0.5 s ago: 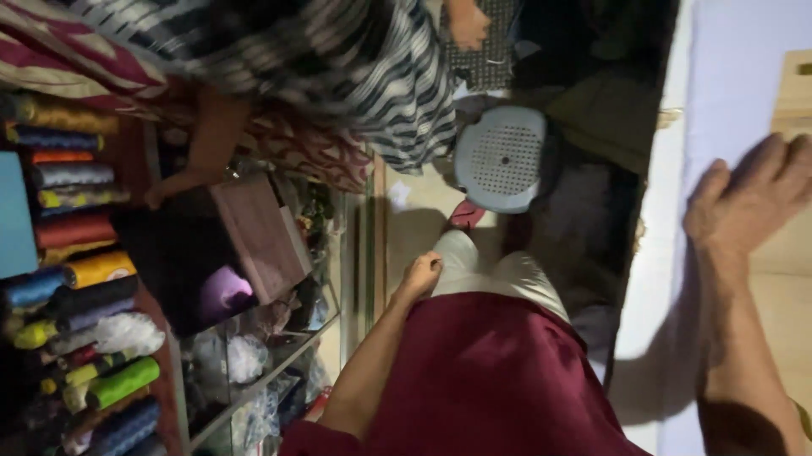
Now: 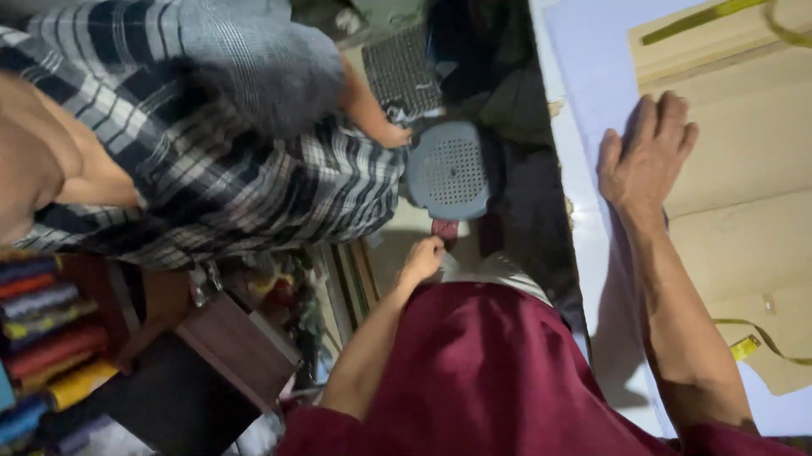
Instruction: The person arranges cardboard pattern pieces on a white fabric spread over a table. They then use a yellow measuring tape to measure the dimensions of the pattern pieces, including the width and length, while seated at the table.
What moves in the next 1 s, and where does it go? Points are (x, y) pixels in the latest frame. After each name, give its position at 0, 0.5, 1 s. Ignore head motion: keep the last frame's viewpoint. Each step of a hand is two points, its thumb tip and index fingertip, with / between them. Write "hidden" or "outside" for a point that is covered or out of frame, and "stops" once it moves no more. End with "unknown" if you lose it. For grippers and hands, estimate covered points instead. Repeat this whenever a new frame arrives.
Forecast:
left hand: (437, 250)/(444, 250) (441, 257)/(443, 264) (423, 227)/(426, 228)
right hand: (610, 131)/(647, 99) (599, 118)/(638, 86) (541, 90)/(584, 46)

